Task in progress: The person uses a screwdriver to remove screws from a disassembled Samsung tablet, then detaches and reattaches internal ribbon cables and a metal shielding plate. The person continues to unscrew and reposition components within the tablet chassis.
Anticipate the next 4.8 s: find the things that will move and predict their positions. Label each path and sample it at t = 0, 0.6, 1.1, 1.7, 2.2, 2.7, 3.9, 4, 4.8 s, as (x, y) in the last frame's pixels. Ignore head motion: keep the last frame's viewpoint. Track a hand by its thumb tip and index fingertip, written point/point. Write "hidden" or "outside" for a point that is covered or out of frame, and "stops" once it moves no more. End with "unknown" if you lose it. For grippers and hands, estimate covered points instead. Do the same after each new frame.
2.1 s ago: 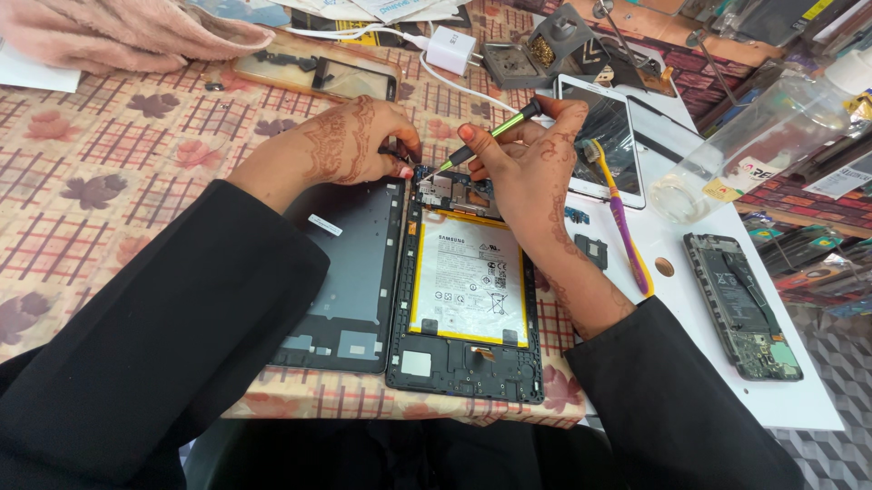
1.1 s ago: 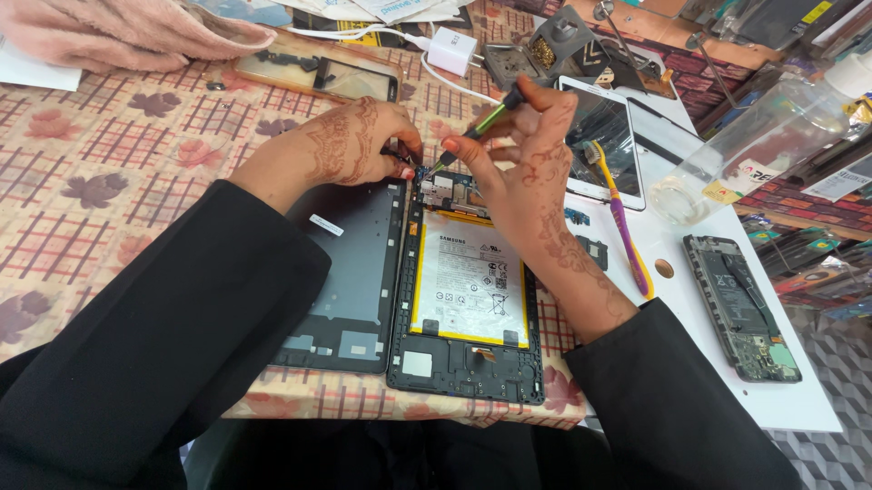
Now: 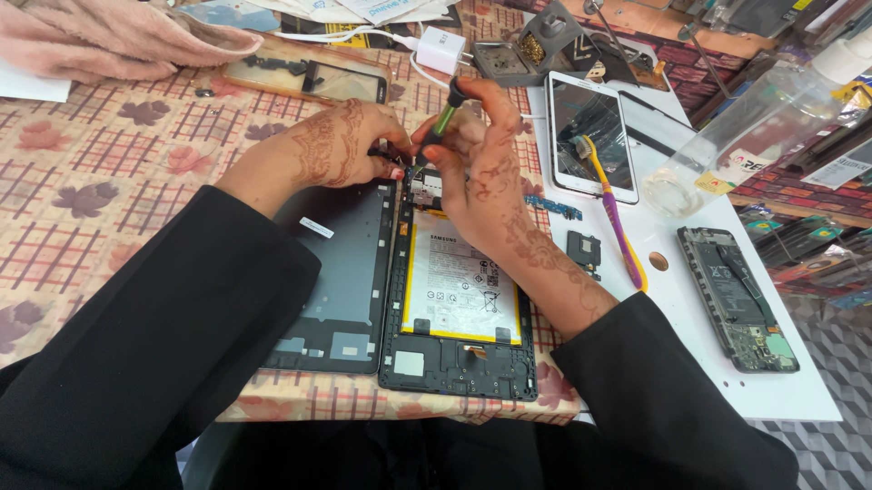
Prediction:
left hand: (397, 176)/(406, 153) (390, 174)/(401, 150) (396, 178)/(402, 158) (398, 178)/(402, 153) (397, 178)/(402, 159) (372, 141)/(383, 126) (333, 135)/(357, 138) (339, 139)/(357, 138) (332, 140)/(357, 138)
right hand: (422, 148)/(466, 81) (402, 170)/(450, 92) (427, 133)/(469, 70) (412, 155)/(462, 78) (425, 135)/(469, 74) (420, 161)/(466, 101) (416, 161)/(473, 101) (434, 144)/(477, 94) (425, 154)/(465, 101)

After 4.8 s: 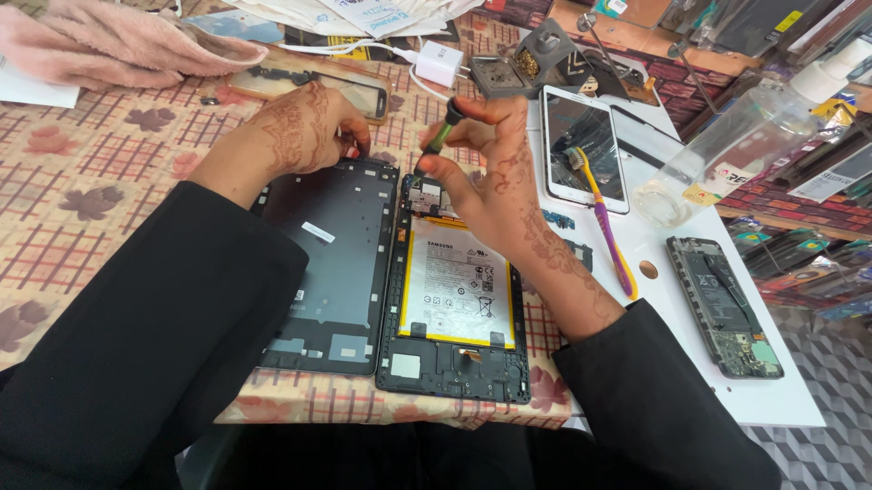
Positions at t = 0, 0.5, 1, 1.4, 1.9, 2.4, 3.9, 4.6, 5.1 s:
green and black screwdriver: (437, 140) (441, 143) (452, 139) (532, 97) (593, 198) (560, 207) stops
open Samsung tablet chassis: (456, 283) (456, 283) (456, 283) (456, 283) (456, 283) (456, 284) (456, 241) stops
small blue circuit board: (557, 219) (557, 219) (557, 219) (557, 219) (557, 219) (546, 213) (534, 235) (472, 338) (484, 356)
left hand: (334, 150)/(358, 149) (328, 146)/(359, 148) (334, 151)/(360, 149) (321, 151)/(362, 149) (390, 180)/(400, 140) (437, 232)/(441, 195) (431, 200)/(421, 193) (427, 184)/(428, 173) (456, 221)/(432, 198)
right hand: (426, 165)/(465, 116) (442, 152)/(479, 111) (444, 144)/(483, 100) (516, 98)/(564, 48) (579, 202)/(574, 160) (549, 228)/(535, 199) (518, 213)/(507, 204) (479, 325)/(468, 311) (508, 367)/(491, 338)

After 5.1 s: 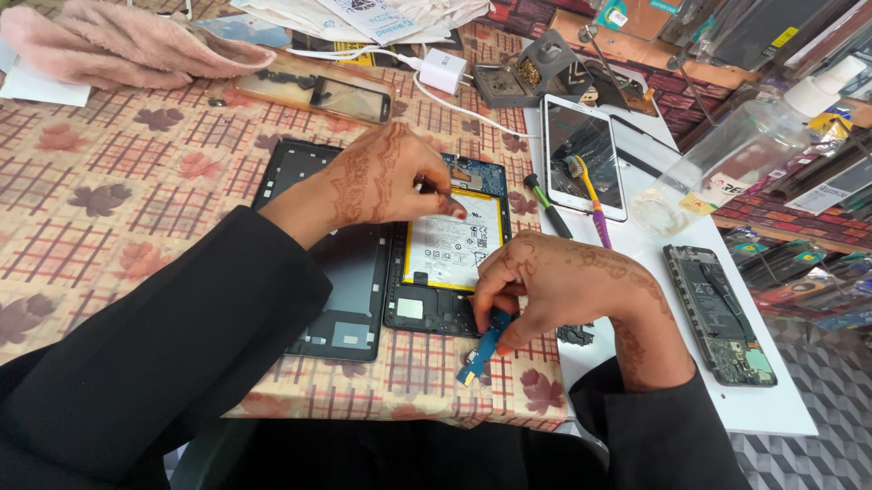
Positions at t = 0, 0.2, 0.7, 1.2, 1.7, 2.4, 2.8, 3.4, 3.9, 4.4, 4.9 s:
small blue circuit board: (484, 347) (496, 350) (472, 325) (470, 328) (471, 323) (468, 321) (473, 322) stops
left hand: (458, 222)/(435, 199) (446, 175)/(432, 159) (420, 153)/(401, 143) (437, 257)/(413, 225) (437, 281)/(410, 240) (440, 309)/(409, 258) (438, 311)/(410, 260) (439, 316)/(412, 262) (446, 311)/(416, 262) stops
right hand: (506, 365)/(490, 336) (507, 356)/(501, 337) (502, 330)/(499, 315) (494, 346)/(506, 316) (495, 338)/(504, 311) (487, 334)/(499, 309) (482, 336)/(496, 311) (488, 334)/(501, 305) (481, 293)/(489, 277) (480, 314)/(474, 299) (478, 319)/(476, 299)

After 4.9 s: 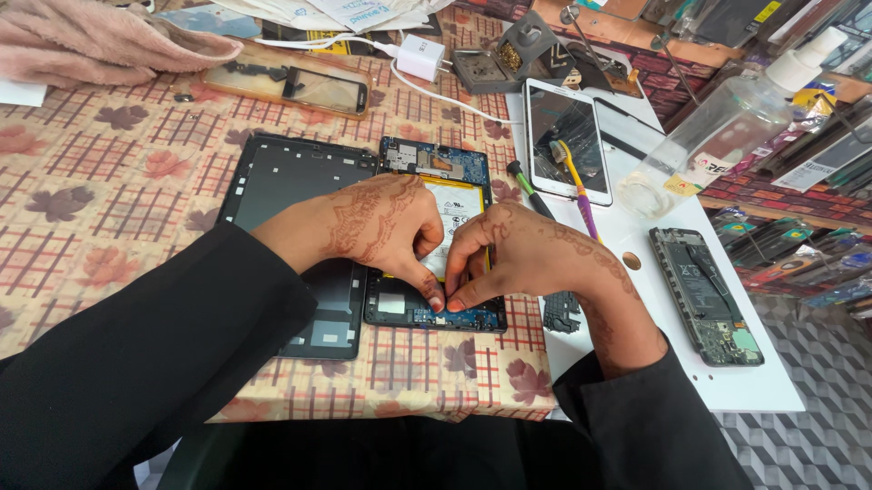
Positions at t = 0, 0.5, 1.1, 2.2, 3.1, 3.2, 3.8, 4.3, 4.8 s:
black shielding plate: (560, 310) (560, 310) (560, 310) (559, 253) (555, 252) (556, 252) (561, 264) (541, 251) (552, 228)
left hand: (429, 308)/(394, 261) (427, 307)/(395, 260) (449, 300)/(395, 254) (448, 296)/(394, 250) (451, 244)/(433, 201) (436, 227)/(427, 166) (427, 209)/(413, 142) (407, 180)/(387, 143) (392, 172)/(389, 144)
right hand: (457, 313)/(455, 293) (455, 311)/(470, 296) (523, 262)/(527, 219) (570, 269)/(563, 226) (562, 279)/(553, 233) (561, 279)/(549, 233) (578, 288)/(546, 253) (554, 265)/(530, 242) (558, 220)/(550, 209)

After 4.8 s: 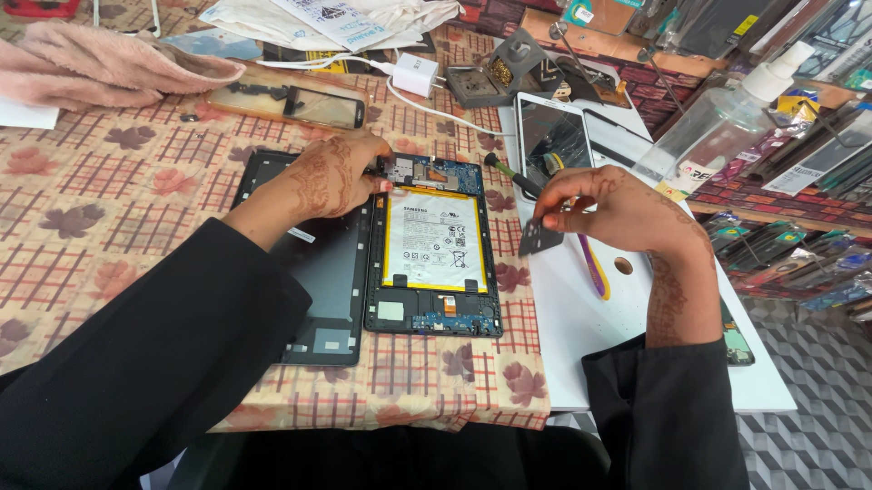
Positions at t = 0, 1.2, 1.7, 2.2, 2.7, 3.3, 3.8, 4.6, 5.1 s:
black shielding plate: (541, 235) (471, 251) (469, 285) (459, 285) (442, 317) stops
left hand: (388, 186)/(385, 160) (385, 201)/(387, 165) (385, 207)/(388, 164) (415, 208)/(415, 170) (403, 280)/(437, 206) (388, 300)/(440, 219) (384, 302)/(438, 224) (393, 314)/(448, 223) (419, 275)/(439, 210)
right hand: (549, 228)/(541, 218) (495, 243)/(459, 167) (480, 262)/(485, 253) (481, 281)/(471, 271) (469, 307)/(466, 299) (469, 314)/(468, 301) (466, 314)/(467, 301) (472, 328)/(474, 305) (525, 168)/(539, 166)

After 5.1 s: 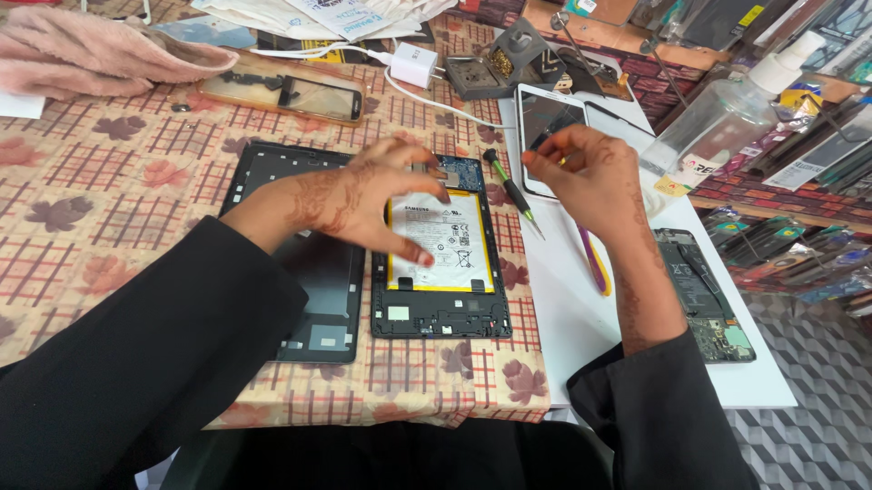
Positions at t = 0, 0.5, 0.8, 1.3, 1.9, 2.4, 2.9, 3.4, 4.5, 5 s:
green and black screwdriver: (511, 188) (509, 169) (516, 153) (431, 214) (429, 218) (425, 217) (427, 215) (439, 239) (432, 249) (431, 249)
left hand: (418, 270)/(438, 205) (308, 155)/(312, 139) (305, 162)/(300, 144) (315, 167)/(308, 147) (314, 166)/(309, 144) (316, 167)/(309, 149) (317, 168)/(308, 151) (379, 221)/(397, 148) (379, 292)/(435, 192) (378, 293)/(433, 191)
right hand: (526, 163)/(541, 160) (517, 189)/(524, 157) (522, 156)/(513, 143) (425, 231)/(412, 208) (423, 237)/(408, 215) (419, 238)/(407, 217) (422, 234)/(409, 213) (447, 255)/(429, 245) (440, 270)/(423, 259) (442, 267)/(425, 259)

